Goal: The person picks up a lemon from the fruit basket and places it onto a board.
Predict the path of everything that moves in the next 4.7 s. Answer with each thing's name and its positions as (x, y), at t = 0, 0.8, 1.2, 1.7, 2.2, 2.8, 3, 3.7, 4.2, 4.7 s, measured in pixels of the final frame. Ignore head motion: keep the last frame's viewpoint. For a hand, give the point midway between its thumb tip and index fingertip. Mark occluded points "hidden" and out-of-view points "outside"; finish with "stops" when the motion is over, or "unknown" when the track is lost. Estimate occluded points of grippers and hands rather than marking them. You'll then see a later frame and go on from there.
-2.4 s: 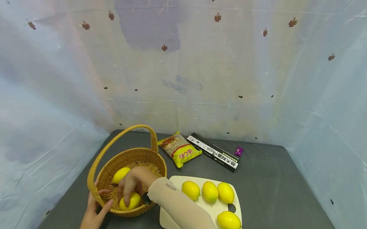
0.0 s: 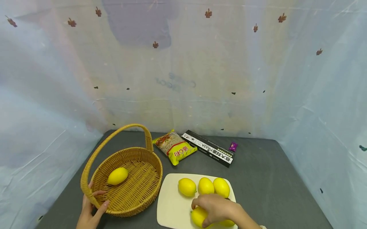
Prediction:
yellow lemon: (118, 176) (118, 176) (118, 176) (118, 176) (118, 176) (118, 176) (118, 176) (117, 177) (115, 182) (131, 201)
left hand: (98, 189) (99, 190) (99, 189) (98, 190) (100, 191) (98, 190) (100, 191) (104, 194) stops
right hand: (196, 221) (198, 222) (196, 222) (196, 220) (193, 221) (165, 199) (140, 188) (113, 172) (111, 185) (120, 206)

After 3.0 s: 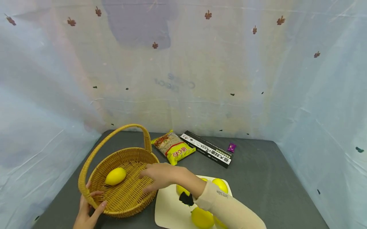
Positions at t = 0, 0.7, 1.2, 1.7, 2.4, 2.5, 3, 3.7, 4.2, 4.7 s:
yellow lemon: (116, 176) (115, 177) (113, 182) (129, 201) (133, 198) (133, 198) (137, 188) (162, 196) (168, 206) (171, 216)
right hand: (138, 188) (111, 173) (108, 185) (118, 207) (124, 202) (123, 202) (126, 192) (153, 197) (159, 207) (163, 216)

